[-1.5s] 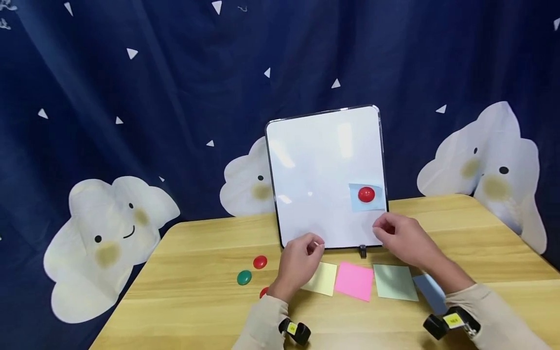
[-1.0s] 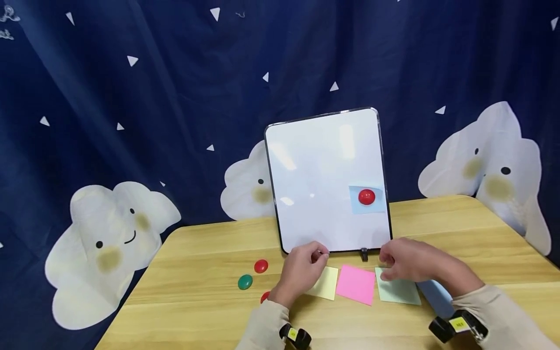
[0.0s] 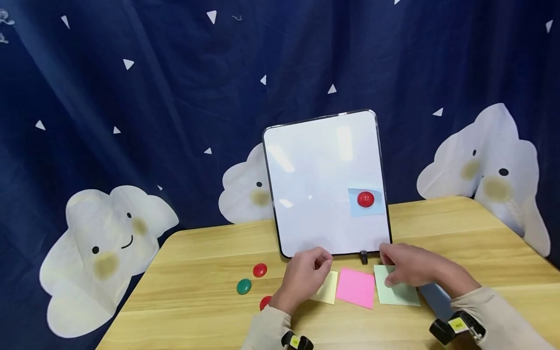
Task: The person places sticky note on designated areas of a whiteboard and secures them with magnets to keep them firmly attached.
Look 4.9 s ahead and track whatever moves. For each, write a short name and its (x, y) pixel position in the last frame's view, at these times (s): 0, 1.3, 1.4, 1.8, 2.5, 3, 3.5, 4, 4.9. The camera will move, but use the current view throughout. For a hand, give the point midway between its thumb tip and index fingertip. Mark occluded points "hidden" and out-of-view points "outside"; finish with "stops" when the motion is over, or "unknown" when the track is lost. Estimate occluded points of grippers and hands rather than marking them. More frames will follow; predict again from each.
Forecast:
light green sticky note pad: (396, 290) (352, 256) (351, 256) (351, 256) (363, 268) (366, 256) (368, 260) (360, 250) (362, 247)
left hand: (330, 263) (341, 251) (339, 249) (335, 242) (349, 259) (348, 262) (350, 265) (347, 260) (342, 261)
right hand: (385, 276) (355, 244) (356, 245) (355, 248) (361, 254) (363, 253) (364, 258) (362, 253) (367, 248)

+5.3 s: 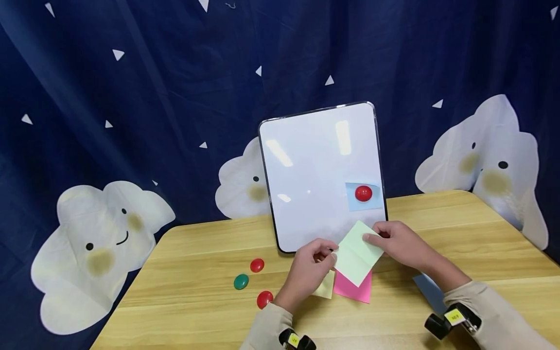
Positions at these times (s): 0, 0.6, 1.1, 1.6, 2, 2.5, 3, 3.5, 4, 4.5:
light green sticky note pad: (364, 242) (368, 242) (373, 244) (376, 246) (374, 251) (384, 273) (389, 282) stops
light green sticky note: (353, 264) (350, 266) (349, 266) (341, 265) (341, 262) (340, 260) (340, 261) (342, 261) (342, 261) (343, 256)
left hand: (337, 254) (335, 255) (333, 256) (326, 254) (324, 253) (323, 251) (324, 252) (325, 253) (326, 253) (331, 251)
right hand: (369, 243) (371, 238) (376, 239) (382, 239) (380, 243) (381, 259) (386, 262) (371, 252) (362, 250) (353, 256)

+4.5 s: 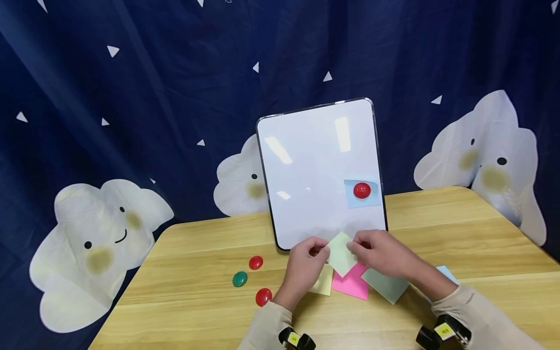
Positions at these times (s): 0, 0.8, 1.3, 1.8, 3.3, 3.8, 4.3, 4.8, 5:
light green sticky note: (341, 254) (343, 244) (343, 245) (337, 246) (345, 243) stops
left hand: (329, 249) (346, 256) (332, 242) (323, 238) (327, 259) (310, 271) (281, 275) (273, 287) (270, 292)
right hand: (351, 254) (351, 249) (356, 245) (351, 243) (357, 232) stops

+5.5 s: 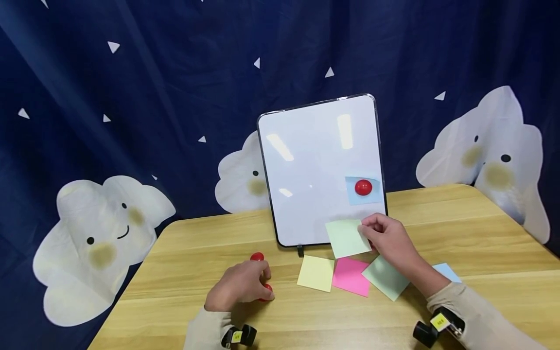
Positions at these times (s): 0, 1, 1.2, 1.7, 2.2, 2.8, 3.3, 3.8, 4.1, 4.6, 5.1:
light green sticky note: (347, 238) (345, 239) (343, 240) (338, 241) (339, 242) (340, 241) (337, 238) (336, 238) (338, 235) (338, 232) (332, 210)
round red magnet: (267, 291) (273, 278) (281, 275) (308, 249) (327, 241) (331, 242) (334, 237) (334, 237) (337, 234) (337, 231) (330, 211)
left hand: (269, 292) (274, 284) (284, 280) (313, 249) (327, 250) (329, 253) (324, 233) (328, 242) (332, 239) (329, 237) (321, 218)
right hand: (360, 228) (357, 229) (355, 231) (351, 234) (348, 234) (340, 239) (341, 236) (342, 237) (344, 235) (349, 229) (353, 226)

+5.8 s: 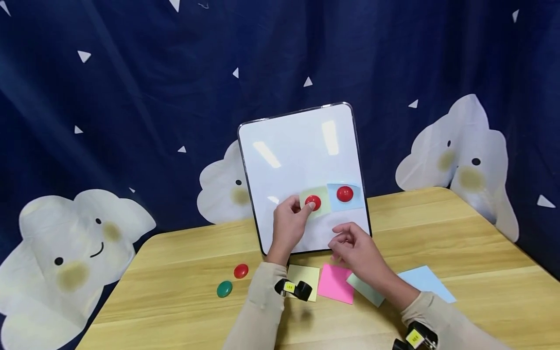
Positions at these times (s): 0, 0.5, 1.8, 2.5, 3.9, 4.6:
left hand: (311, 206) (310, 203) (303, 197) (305, 199) (294, 215) (287, 235)
right hand: (331, 238) (330, 240) (328, 243) (327, 244) (327, 246) (326, 254)

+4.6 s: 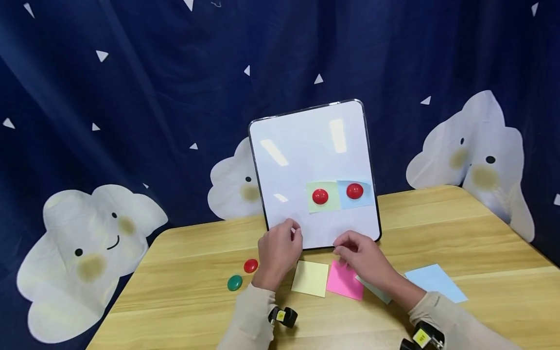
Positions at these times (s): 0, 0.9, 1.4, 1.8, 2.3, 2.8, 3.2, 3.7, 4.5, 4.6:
pink sticky note pad: (345, 281) (345, 281) (337, 279) (336, 280) (339, 273) (331, 261) (329, 272) (326, 269) (330, 270) (331, 270)
left hand: (297, 231) (297, 264) (295, 269) (297, 271) (301, 272) (311, 274) (314, 280) stops
right hand: (335, 251) (333, 268) (331, 285) (335, 281) (340, 260) (333, 255) (330, 258) (327, 258) (335, 251) (336, 250)

